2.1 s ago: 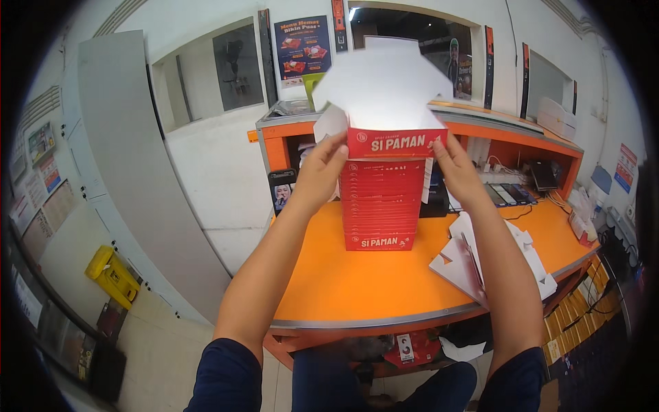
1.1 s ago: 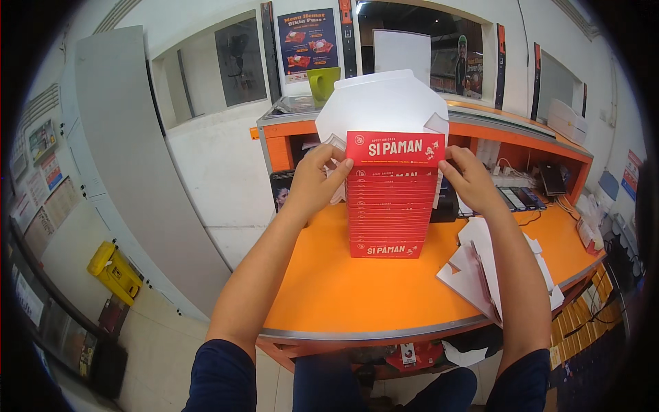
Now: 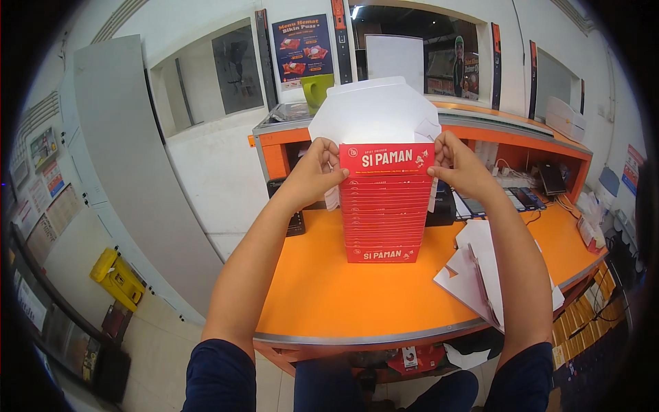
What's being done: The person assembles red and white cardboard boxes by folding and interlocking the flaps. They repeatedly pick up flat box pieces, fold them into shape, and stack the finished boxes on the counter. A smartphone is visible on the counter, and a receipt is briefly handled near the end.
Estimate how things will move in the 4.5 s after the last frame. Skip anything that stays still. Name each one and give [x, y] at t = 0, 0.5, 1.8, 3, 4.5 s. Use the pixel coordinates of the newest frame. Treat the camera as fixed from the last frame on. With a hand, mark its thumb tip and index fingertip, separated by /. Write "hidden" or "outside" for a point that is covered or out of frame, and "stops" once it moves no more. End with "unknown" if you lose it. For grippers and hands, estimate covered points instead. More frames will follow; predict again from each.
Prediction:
red and white assembled box: [384, 142] [382, 146] [381, 155] [381, 149] [378, 154]
left hand: [347, 171]/[339, 156] [342, 175]/[339, 149] [336, 159]/[342, 162] [351, 179]/[353, 169] [276, 209]/[282, 209]
right hand: [429, 170]/[434, 153] [430, 170]/[421, 146] [431, 152]/[414, 148] [402, 207]/[420, 184] [415, 211]/[420, 197]

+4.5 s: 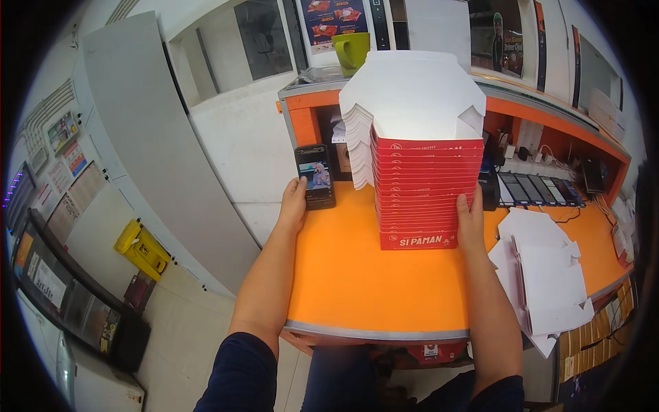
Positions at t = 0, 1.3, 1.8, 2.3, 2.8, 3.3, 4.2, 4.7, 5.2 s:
left hand: [305, 179]/[313, 179] [303, 181]/[312, 175] [301, 181]/[309, 176] [292, 174]/[281, 167] [404, 220]/[373, 175] [405, 237]/[378, 177] [403, 239]/[375, 179] [393, 236]/[373, 182] [391, 234]/[374, 181]
right hand: [461, 192]/[465, 176] [465, 192]/[467, 176] [463, 192]/[465, 176] [468, 191]/[467, 176] [478, 190]/[462, 183] [478, 188]/[463, 183] [488, 192]/[467, 183] [482, 198]/[462, 189] [478, 196]/[458, 188]

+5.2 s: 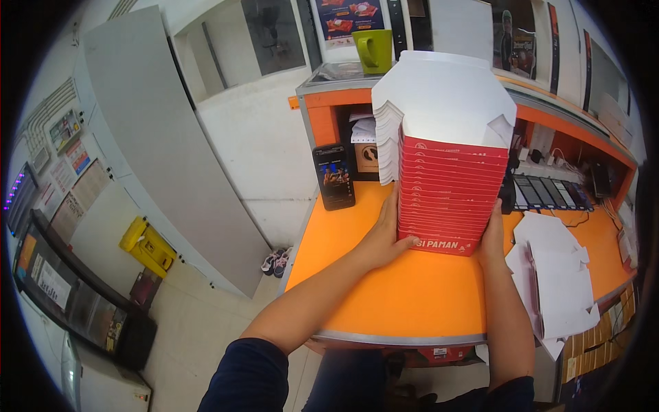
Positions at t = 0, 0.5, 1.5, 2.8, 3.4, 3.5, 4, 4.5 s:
left hand: [413, 237]/[398, 183] [421, 237]/[402, 180] [420, 237]/[403, 181] [319, 176]/[331, 174] [317, 176]/[328, 174] [316, 177]/[329, 174] [314, 174]/[330, 174] [309, 174]/[320, 174]
right hand: [499, 201]/[479, 191] [508, 200]/[490, 190] [507, 197]/[487, 187] [508, 197]/[490, 189] [509, 197]/[490, 188] [508, 197]/[490, 188] [516, 194]/[504, 183] [524, 194]/[528, 186]

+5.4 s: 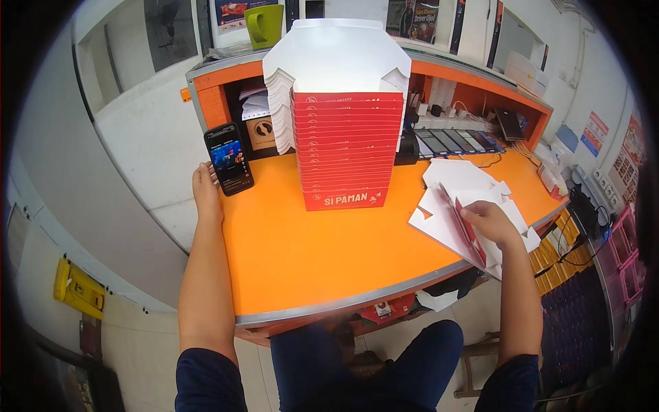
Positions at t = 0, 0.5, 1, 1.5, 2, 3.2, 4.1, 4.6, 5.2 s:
red and white foldable box blank: [474, 217] [531, 189] [522, 282] [480, 330] [413, 322] [380, 328] stops
left hand: [202, 163]/[212, 163] [198, 164]/[199, 162] [194, 135]/[209, 122] [379, 364]/[380, 359] [374, 325]/[376, 320] [375, 332]/[373, 334] [370, 331]/[368, 326] stops
right hand: [465, 214]/[467, 216] [547, 210]/[551, 205] [561, 356]/[566, 341] [513, 346]/[508, 350] [416, 313]/[409, 315] [380, 331]/[372, 329] [374, 343]/[378, 344] [374, 338]/[377, 330] [434, 396]/[440, 393]

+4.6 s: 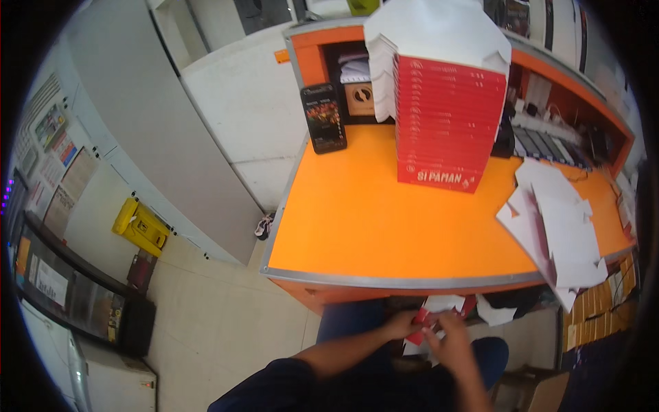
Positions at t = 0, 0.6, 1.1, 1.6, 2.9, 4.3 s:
right hand: [426, 331]/[432, 324] [480, 404]/[492, 401] outside outside [497, 406]/[511, 401] [417, 344]/[423, 348]

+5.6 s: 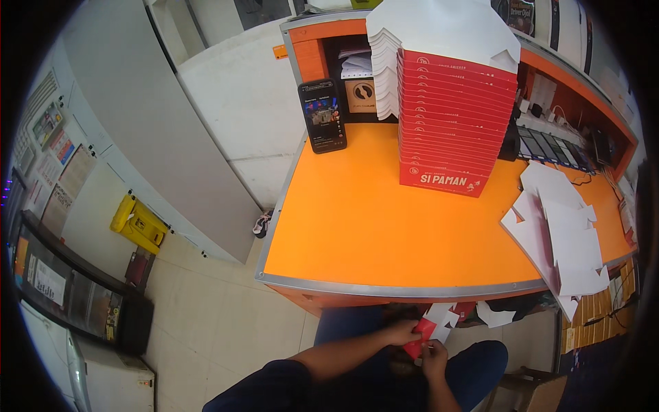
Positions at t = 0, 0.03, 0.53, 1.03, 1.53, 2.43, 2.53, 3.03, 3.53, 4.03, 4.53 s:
red and white foldable box blank: [430, 330] [431, 330] [430, 331] [436, 331] [439, 332] [435, 332] [436, 332] [439, 333] [433, 315] [453, 317] [421, 327]
left hand: [422, 336]/[418, 332] [422, 337]/[418, 333] [418, 340]/[418, 330] [421, 334]/[420, 320] [418, 333]/[420, 316] [418, 332]/[422, 308] [419, 331]/[424, 307] [420, 340]/[428, 310] [417, 310]/[409, 293] [423, 311]/[421, 306] [422, 314]/[427, 315]
right hand: [421, 345]/[422, 346] [422, 345]/[422, 346] [439, 332]/[443, 333] [437, 335]/[436, 338] [431, 335]/[428, 340] [422, 334]/[421, 339] [422, 334]/[421, 339] [423, 335]/[426, 340] [444, 329]/[448, 325] [475, 328]/[481, 321] [436, 353]/[433, 336]

